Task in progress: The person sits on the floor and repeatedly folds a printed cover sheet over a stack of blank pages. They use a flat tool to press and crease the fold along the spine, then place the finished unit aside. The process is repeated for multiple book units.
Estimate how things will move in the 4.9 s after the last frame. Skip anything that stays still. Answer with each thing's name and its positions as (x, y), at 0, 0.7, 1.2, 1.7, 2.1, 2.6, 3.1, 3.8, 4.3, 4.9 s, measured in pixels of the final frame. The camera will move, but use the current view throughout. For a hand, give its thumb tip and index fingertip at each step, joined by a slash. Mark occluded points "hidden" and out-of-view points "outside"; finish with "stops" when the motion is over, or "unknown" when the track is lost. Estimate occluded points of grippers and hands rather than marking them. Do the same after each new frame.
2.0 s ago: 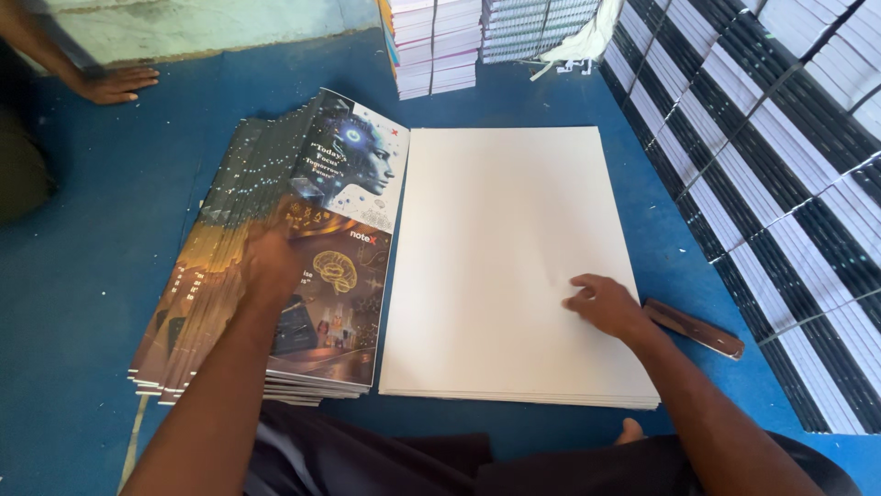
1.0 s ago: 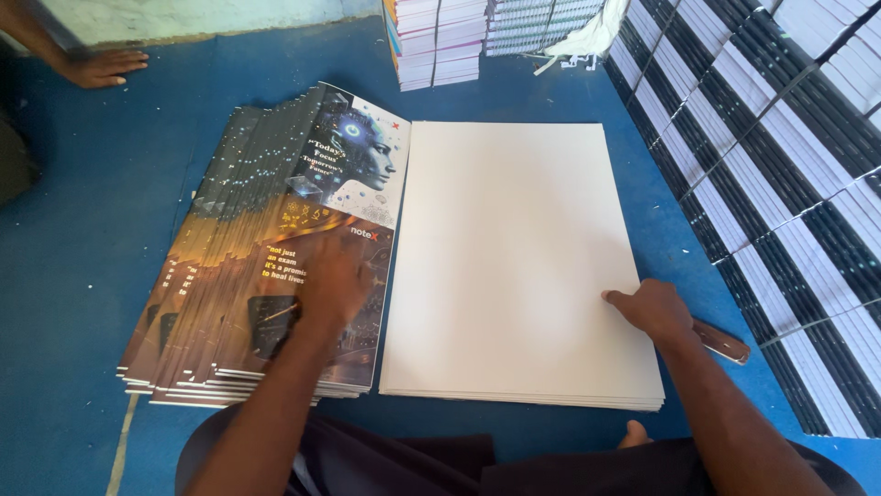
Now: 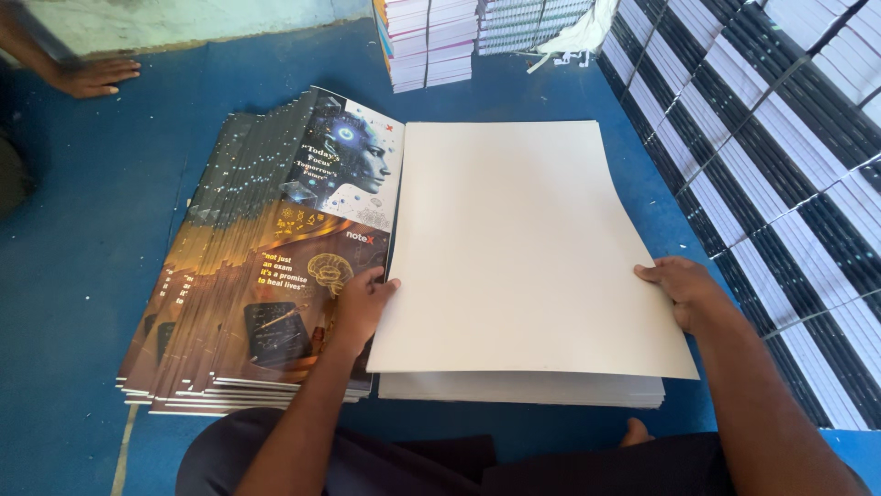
printed cover sheet with white inner side: (518, 245) (528, 247) (549, 246) (561, 253) (566, 252) (548, 253) (536, 253) (526, 234) (510, 235) (493, 239)
left hand: (398, 285)/(384, 273) (416, 285)/(406, 283) (428, 280)/(419, 260) (442, 282)/(435, 270) (447, 285)/(438, 270) (452, 287)/(442, 270) (452, 287)/(443, 270) (448, 288)/(442, 272) (447, 283)/(446, 271) (457, 259)/(447, 272)
right hand: (638, 269)/(647, 269) (633, 271)/(655, 263) (665, 252)/(675, 235) (670, 249)/(681, 219) (672, 239)/(676, 214) (633, 236)/(629, 209) (582, 246)/(588, 206) (503, 263)/(532, 213) (477, 276)/(503, 223) (479, 248)/(495, 217)

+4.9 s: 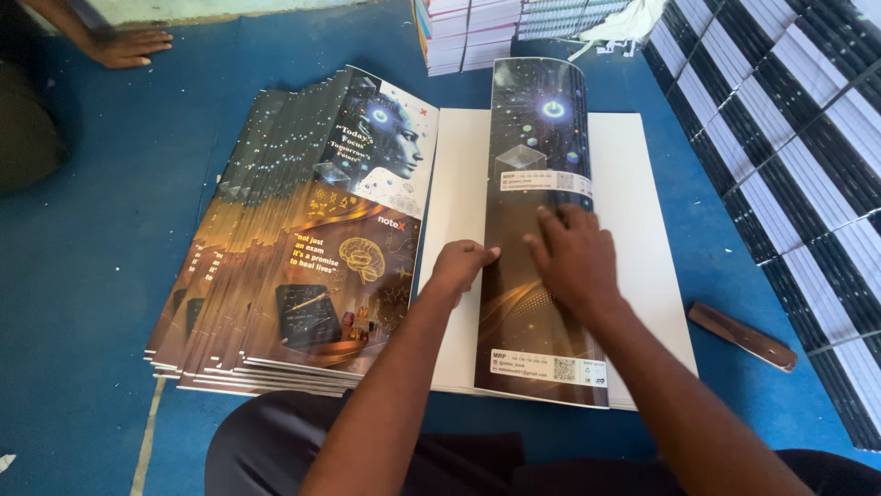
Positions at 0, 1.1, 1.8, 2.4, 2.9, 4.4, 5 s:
left hand: (497, 250)/(486, 264) (485, 262)/(470, 249) (472, 257)/(471, 248) (475, 261)/(472, 249) (489, 251)/(496, 239) (525, 267)/(527, 232) (524, 266)/(528, 233)
right hand: (526, 240)/(543, 208) (537, 243)/(570, 197) (534, 244)/(567, 199) (534, 243)/(567, 199) (533, 246)/(563, 202) (569, 240)/(580, 218) (716, 301)/(717, 289)

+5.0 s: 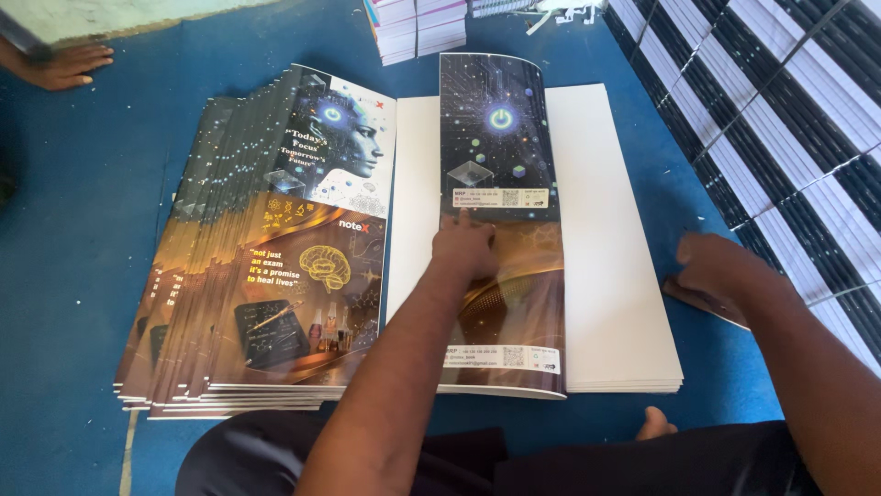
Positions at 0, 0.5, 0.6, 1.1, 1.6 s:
flat brown wooden creasing tool: (708, 302) (712, 298) (710, 290) (579, 236) (549, 255)
right hand: (687, 280)/(688, 266) (704, 302)/(703, 292) (692, 290)/(695, 281) (581, 242)/(569, 209) (563, 267)/(541, 238)

